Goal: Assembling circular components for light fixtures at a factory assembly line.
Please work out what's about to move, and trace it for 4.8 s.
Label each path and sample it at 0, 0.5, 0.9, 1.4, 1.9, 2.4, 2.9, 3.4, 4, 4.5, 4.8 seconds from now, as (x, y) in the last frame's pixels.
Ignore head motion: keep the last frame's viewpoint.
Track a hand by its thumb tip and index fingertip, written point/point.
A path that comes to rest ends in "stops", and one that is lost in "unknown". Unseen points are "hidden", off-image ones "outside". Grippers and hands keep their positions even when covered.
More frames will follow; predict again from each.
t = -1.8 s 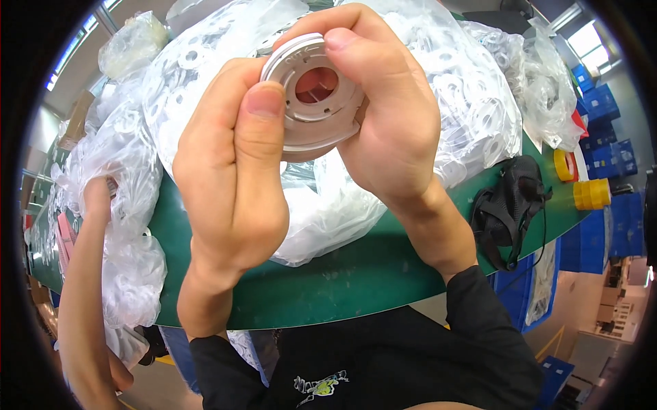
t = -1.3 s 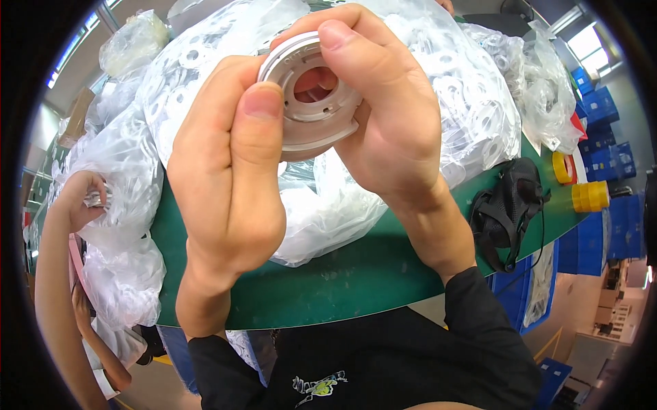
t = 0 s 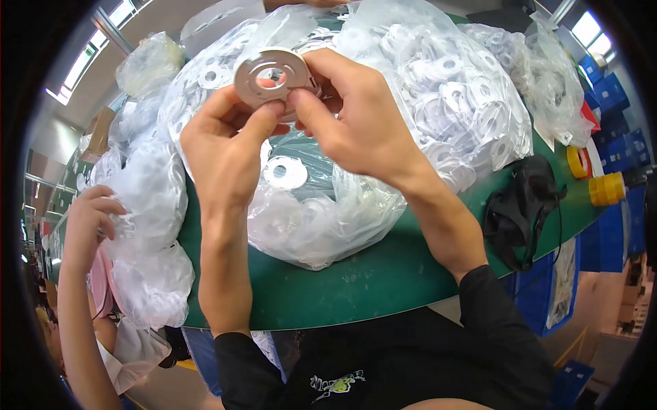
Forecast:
white round plastic housing: (274, 82) (292, 101) (272, 107) (281, 98) (273, 109) (263, 111) (219, 108) (234, 124) (294, 109) (293, 100) (300, 100)
left hand: (273, 99)/(267, 80) (266, 94)/(264, 71) (291, 110)/(252, 70) (256, 91)/(249, 72) (278, 108)/(261, 85) (218, 97)/(235, 94) (187, 92)/(201, 77) (203, 87)/(218, 86) (238, 92)/(254, 85) (273, 115)/(276, 90) (288, 117)/(288, 83)
right hand: (295, 97)/(293, 86) (308, 99)/(294, 76) (303, 111)/(289, 84) (308, 110)/(294, 89) (304, 117)/(284, 98) (287, 140)/(274, 101) (323, 74)/(321, 55) (323, 55)/(314, 45) (297, 110)/(299, 111) (309, 120)/(308, 108) (318, 121)/(320, 107)

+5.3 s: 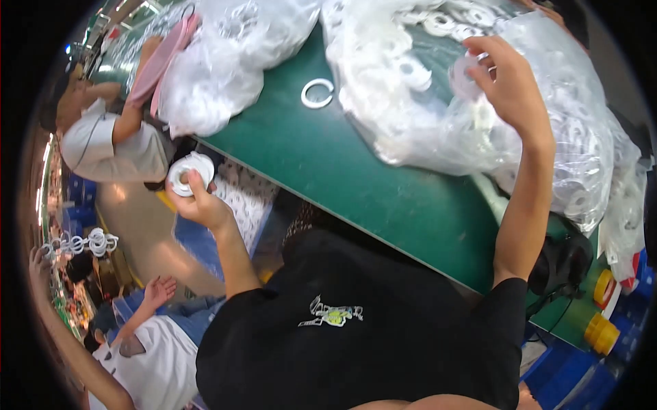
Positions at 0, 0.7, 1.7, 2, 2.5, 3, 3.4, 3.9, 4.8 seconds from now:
white round plastic housing: (469, 78) (444, 87) (499, 40) (480, 27) (485, 42) (504, 34) (494, 40) (530, 58) (527, 29)
white C-shaped plastic ring: (317, 93) (317, 93) (317, 93) (317, 93) (314, 94) (311, 95) (308, 107) (497, 7) (526, 38)
left hand: (197, 172)/(181, 170) (188, 152)/(182, 146) (174, 42)/(175, 42) (464, 8)/outside (483, 27)/outside (307, 113)/(311, 84) (321, 87)/(316, 93) outside (505, 15)/outside
right hand: (467, 78)/(462, 50) (444, 100)/(435, 82) (506, 35)/(492, 35) (509, 22)/(476, 14) (496, 37)/(481, 30) (524, 29)/(499, 14) (509, 36)/(489, 27) (559, 55)/(528, 27) (537, 40)/(526, 18)

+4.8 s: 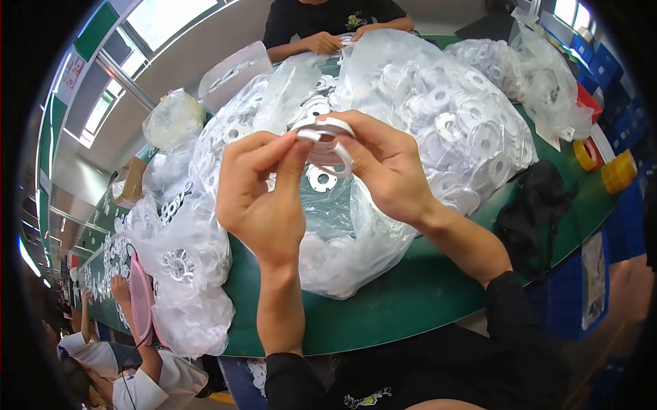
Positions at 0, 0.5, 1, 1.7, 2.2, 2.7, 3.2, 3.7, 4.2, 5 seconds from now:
white round plastic housing: (324, 139) (311, 154) (327, 134) (337, 144) (330, 155) (338, 167) (334, 155) (330, 154) (328, 156) (322, 153)
white C-shaped plastic ring: (328, 154) (313, 164) (326, 131) (333, 141) (328, 151) (333, 160) (333, 152) (326, 151) (324, 153) (322, 158)
left hand: (303, 147)/(289, 136) (290, 158)/(283, 135) (305, 150)/(295, 130) (310, 142)/(312, 123) (311, 144)/(311, 128) (312, 155)/(313, 145) (321, 150)/(314, 127) (325, 146)/(317, 126) (324, 145)/(317, 130) (301, 127)/(312, 134)
right hand: (336, 141)/(318, 126) (327, 151)/(304, 138) (341, 129)/(327, 122) (350, 116)/(327, 125) (337, 135)/(323, 137) (331, 149)/(325, 149) (347, 130)/(332, 143) (347, 130)/(336, 141) (340, 135)/(336, 142) (335, 116)/(330, 133)

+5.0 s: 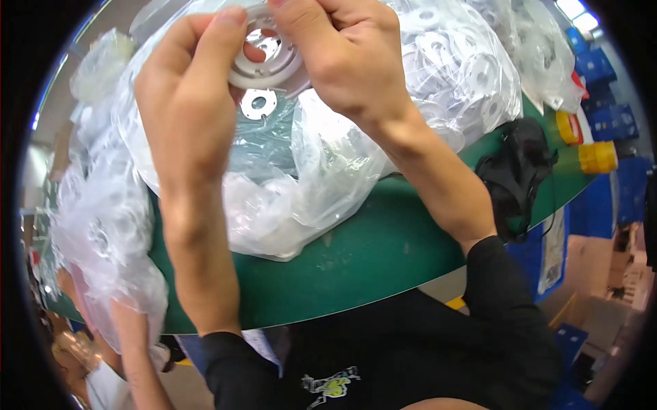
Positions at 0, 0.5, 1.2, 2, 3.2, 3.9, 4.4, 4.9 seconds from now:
white round plastic housing: (267, 51) (273, 21) (296, 35) (247, 27) (265, 49) (268, 47) (211, 353) (248, 326)
white C-shaped plastic ring: (264, 51) (270, 12) (293, 25) (245, 18) (260, 46) (264, 43) (210, 351) hidden
white round plastic housing: (258, 102) (258, 102) (258, 102) (258, 102) (258, 102) (258, 102) (258, 102) (266, 123)
left hand: (239, 14)/(255, 29) (222, 16)/(248, 13) (259, 29)/(273, 10) (207, 26)/(226, 24) (284, 42)/(246, 17) (255, 58)/(233, 14) (210, 347)/(197, 327) (246, 329)/(245, 328)
right hand: outside/(283, 22) (301, 2)/(289, 11) outside/(292, 4) (276, 51)/(275, 43) (305, 73)/(296, 60) (295, 68)/(277, 56) (296, 116)/(270, 92) (275, 117)/(264, 92)

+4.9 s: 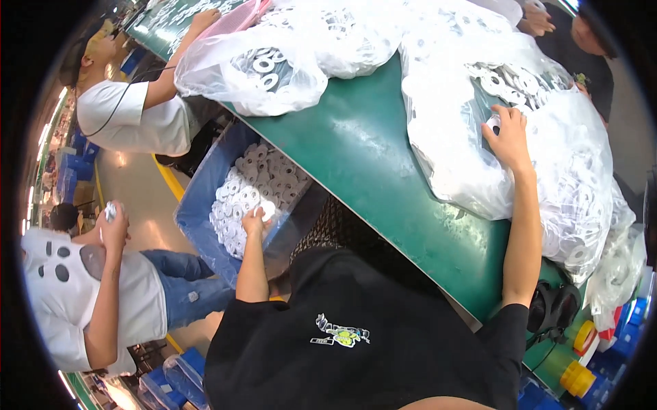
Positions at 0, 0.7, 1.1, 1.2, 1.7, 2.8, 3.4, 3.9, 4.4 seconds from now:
white round plastic housing: (495, 125) (510, 141) (501, 138) (503, 137) hidden (526, 91) (551, 100) (561, 106) (578, 121)
left hand: (261, 210)/(259, 209) (278, 217)/(268, 205) (270, 222)/(260, 210) (259, 210)/(250, 199) (435, 30)/(437, 26) (251, 31)/(246, 31) (540, 83)/(549, 63) (554, 96)/(556, 87) outside
right hand: (485, 127)/(494, 109) (507, 137)/(513, 137) (495, 138)/(504, 135) (490, 139)/(500, 135) (472, 122)/(484, 125) (530, 89)/(531, 84) (560, 96)/(549, 82) (565, 108)/(558, 93) (588, 122)/(577, 102)

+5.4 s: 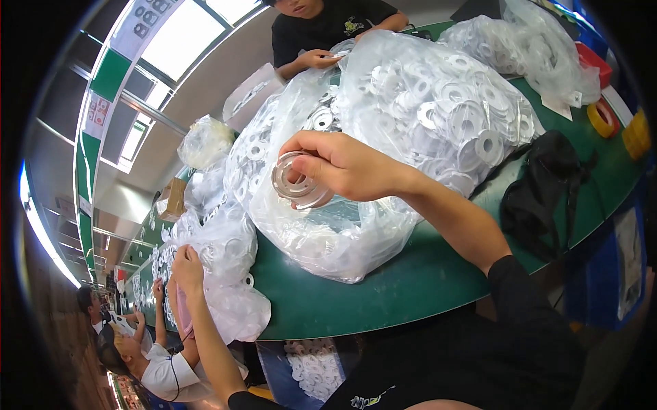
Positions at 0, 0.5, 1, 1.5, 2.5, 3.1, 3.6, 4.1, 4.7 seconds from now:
white round plastic housing: (301, 179) (301, 180) (315, 176) (309, 184) (302, 189) (302, 145) (300, 149) (294, 149) (309, 161)
white C-shaped plastic ring: hidden hidden hidden hidden (279, 155) (308, 156) (307, 159) (293, 152) (307, 162)
left hand: (192, 249)/(190, 245) (190, 250)/(190, 247) (196, 251)/(194, 247) (207, 274)/(209, 268) (263, 150)/(256, 140) (294, 145)/(274, 137) (282, 155)/(276, 137) (270, 164)/(263, 146) (287, 153)/(292, 146)
right hand: (298, 164)/(285, 163) (306, 160)/(292, 159) (310, 160)/(298, 158) (301, 175)/(291, 173) (303, 172)/(283, 166) (313, 137)/(305, 125) (314, 145)/(299, 125) (308, 146)/(295, 136) (304, 143)/(309, 137)

